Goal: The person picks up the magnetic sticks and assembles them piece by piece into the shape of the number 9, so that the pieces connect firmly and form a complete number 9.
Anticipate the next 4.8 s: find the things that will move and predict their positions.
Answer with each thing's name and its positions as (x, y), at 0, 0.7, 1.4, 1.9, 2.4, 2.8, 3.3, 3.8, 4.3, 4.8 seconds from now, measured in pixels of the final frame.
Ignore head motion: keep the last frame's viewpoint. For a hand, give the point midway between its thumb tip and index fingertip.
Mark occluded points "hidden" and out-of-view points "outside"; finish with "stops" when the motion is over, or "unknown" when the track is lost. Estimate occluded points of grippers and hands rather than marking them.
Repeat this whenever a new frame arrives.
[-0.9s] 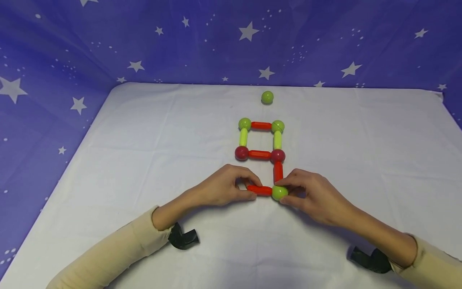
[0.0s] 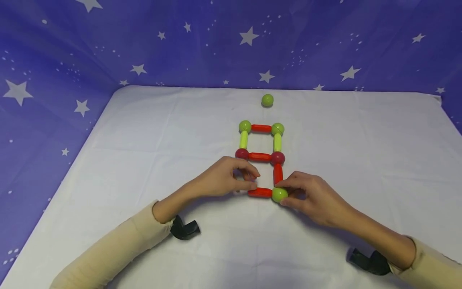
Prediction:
green magnetic ball: (267, 100) (267, 100) (268, 100) (267, 100) (267, 97) (271, 98) (268, 107) (256, 125) (242, 152) (240, 182)
left hand: (257, 183) (271, 88) (272, 99) (270, 99) (268, 94) (273, 97) (271, 104) (259, 124) (246, 153) (242, 184)

